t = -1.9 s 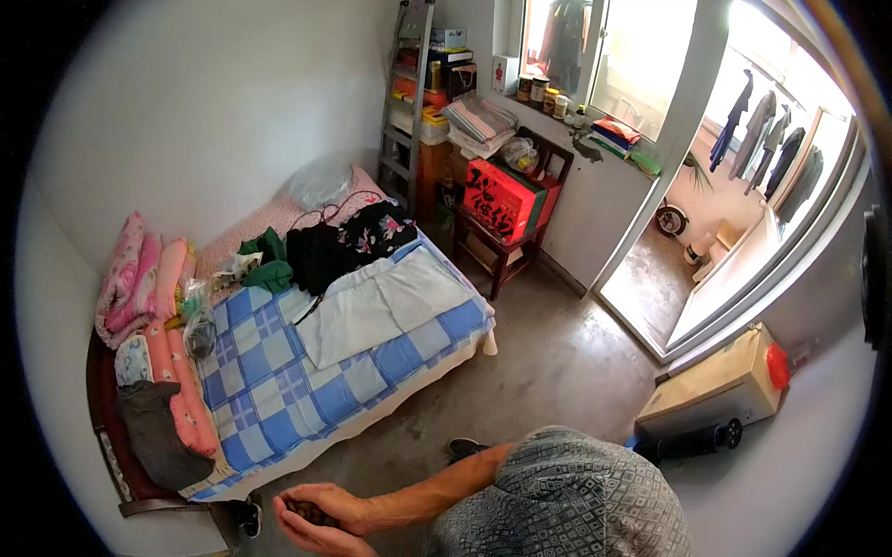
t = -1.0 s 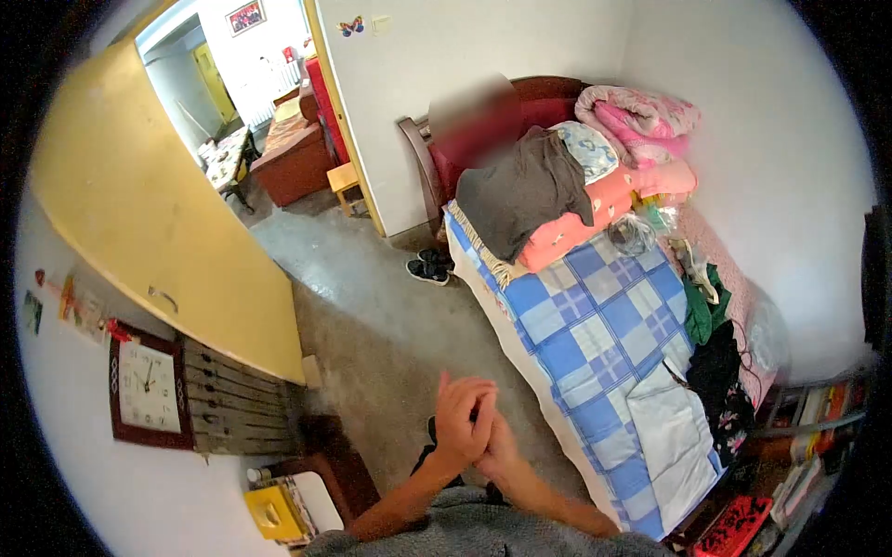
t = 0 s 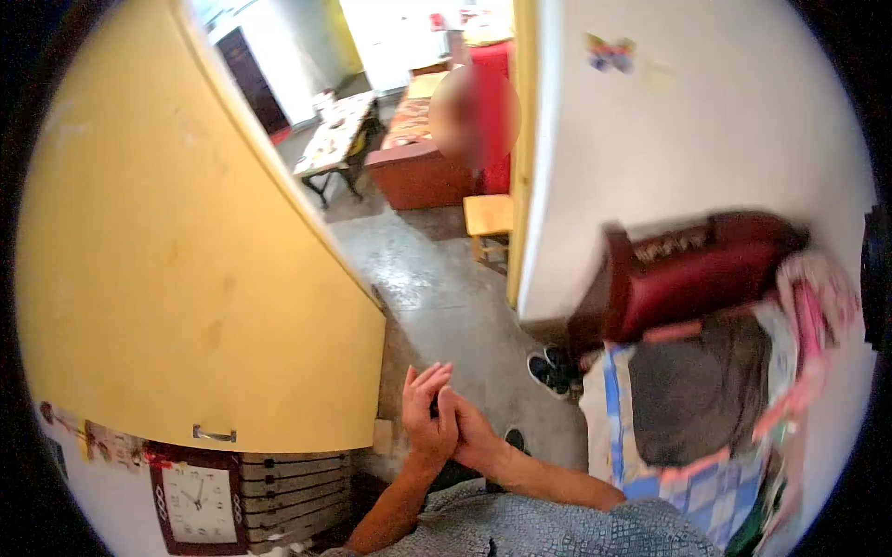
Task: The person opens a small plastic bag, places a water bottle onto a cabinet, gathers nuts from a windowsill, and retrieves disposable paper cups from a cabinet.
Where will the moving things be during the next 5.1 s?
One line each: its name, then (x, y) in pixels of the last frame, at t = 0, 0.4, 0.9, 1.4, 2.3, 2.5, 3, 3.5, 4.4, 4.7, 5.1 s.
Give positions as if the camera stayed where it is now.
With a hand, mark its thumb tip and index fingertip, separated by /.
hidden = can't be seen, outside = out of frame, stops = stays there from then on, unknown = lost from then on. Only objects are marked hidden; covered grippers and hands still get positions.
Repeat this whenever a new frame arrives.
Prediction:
handful of brown nuts: (435, 407) (392, 248) (371, 152) (355, 108) (322, 107) (321, 108) (330, 117) (328, 122) (330, 112) (330, 112) (337, 121)
left hand: (443, 389)/(447, 377) (392, 227)/(391, 221) (376, 136)/(375, 134) (354, 96)/(354, 95) (311, 97)/(313, 97) (307, 103)/(309, 105) (327, 145)/(317, 150) (320, 144)/(326, 143) (320, 130)/(316, 130) (314, 131)/(309, 133) (326, 150)/(322, 149)
right hand: (442, 399)/(423, 394) (405, 243)/(389, 242) (379, 156)/(368, 157) (360, 114)/(352, 114) (326, 105)/(322, 104) (325, 107)/(322, 105) (336, 118)/(332, 114) (335, 123)/(331, 120) (337, 111)/(333, 108) (337, 111)/(333, 109) (344, 121)/(340, 118)

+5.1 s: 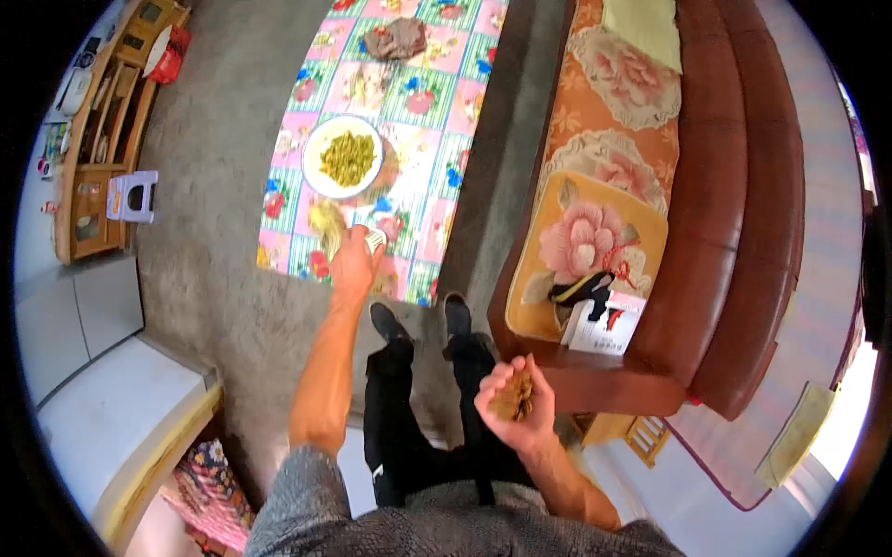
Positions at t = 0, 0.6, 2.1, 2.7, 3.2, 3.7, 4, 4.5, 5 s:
handful of brown nuts: (513, 394) (500, 401) (635, 534) outside outside outside outside outside outside
white patterned paper cup: (371, 240) (338, 290) (632, 532) outside outside outside outside outside outside
left hand: (380, 249)/(364, 235) (316, 284)/(350, 277) (643, 542)/(654, 501) (645, 551)/(627, 550) outside outside outside outside outside
right hand: (531, 359)/(527, 365) (517, 355)/(513, 367) outside outside outside outside outside outside outside

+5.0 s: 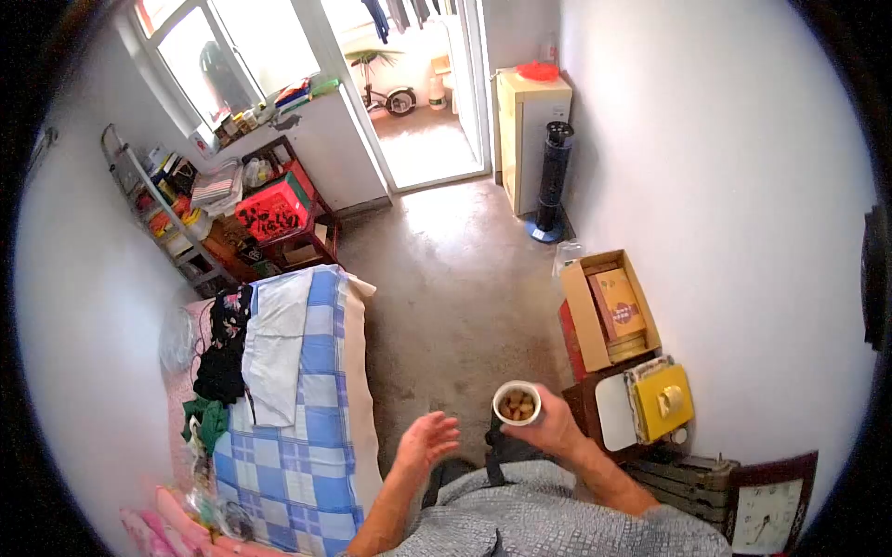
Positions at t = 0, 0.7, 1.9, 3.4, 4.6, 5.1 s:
handful of brown nuts: (517, 405) (456, 105) (389, 51) (296, 77) (258, 102) (256, 106)
white patterned paper cup: (517, 405) (454, 107) (388, 52) (296, 77) (258, 103) (256, 106)
left hand: (428, 417)/(443, 415) (375, 140)/(381, 147) (377, 66)/(375, 70) (284, 79)/(277, 82) (252, 121)/(251, 120) (249, 115)/(249, 113)
right hand: (505, 430)/(516, 392) (442, 116)/(452, 106) (384, 55)/(386, 53) (300, 76)/(295, 79) (263, 99)/(254, 105) (261, 102)/(253, 108)

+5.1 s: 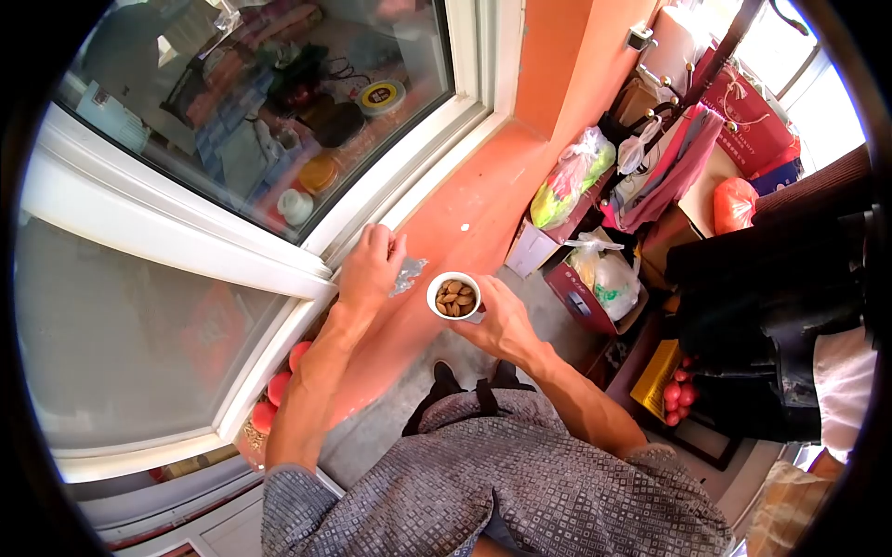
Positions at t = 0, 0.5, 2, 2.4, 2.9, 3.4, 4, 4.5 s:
handful of brown nuts: (454, 298) hidden (401, 272) (401, 266) (401, 265) (401, 265) hidden hidden
white patterned paper cup: (454, 298) (428, 287) (401, 272) (401, 266) (401, 265) (400, 266) (409, 266) (411, 263)
left hand: (405, 244)/(391, 245) (424, 257)/(411, 262) (354, 326)/(353, 288) (369, 313)/(358, 285) (366, 303)/(360, 299) (368, 301)/(361, 303) (394, 239)/(389, 240) (412, 253)/(404, 254)
right hand: (455, 322)/(461, 280) (414, 300)/(419, 266) (407, 293)/(406, 254) (410, 288)/(413, 246) stops

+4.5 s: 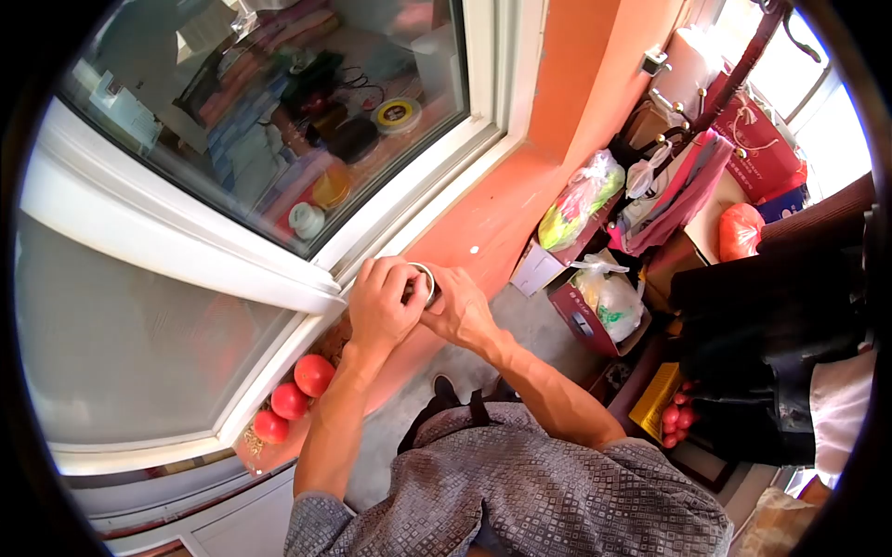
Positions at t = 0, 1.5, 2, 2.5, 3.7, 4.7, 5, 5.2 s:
white patterned paper cup: (421, 285) (404, 289) (404, 289) (355, 320) (380, 296) (314, 361) (297, 379) (297, 379)
left hand: (422, 276)/(414, 276) (310, 407)/(277, 388) (313, 409)/(283, 388) (359, 347)/(329, 326) (366, 388)/(344, 369) (301, 525)/(290, 521) (253, 536)/(244, 533) (228, 518)/(218, 516)
right hand: (420, 307)/(420, 268) (419, 316)/(437, 269) (383, 326)/(391, 282) (365, 331)/(361, 294) (385, 317)/(391, 276) (364, 446)/(367, 440) (284, 500)/(284, 492) (256, 489)/(257, 484)

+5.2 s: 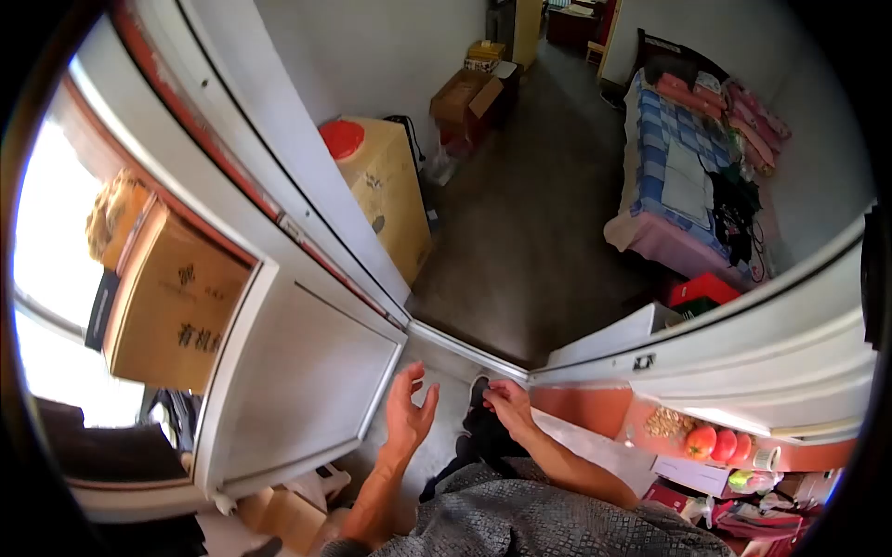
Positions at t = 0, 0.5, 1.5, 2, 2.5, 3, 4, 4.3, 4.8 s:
left hand: (436, 386)/(421, 364) (399, 287)/(385, 271) (522, 91)/(520, 86) (502, 118)/(492, 123) (543, 54)/(538, 56) (543, 39)/(539, 40) (551, 5)/(549, 6) (538, 3)/(535, 4) outside/(508, 2)
right hand: (486, 390)/(488, 384) (485, 290)/(489, 288) (574, 217)/(572, 219) (644, 110)/(642, 111) (616, 92)/(614, 93) (622, 59)/(621, 59) (593, 36)/(594, 37) (583, 8)/(583, 8) (556, 11)/(557, 13)

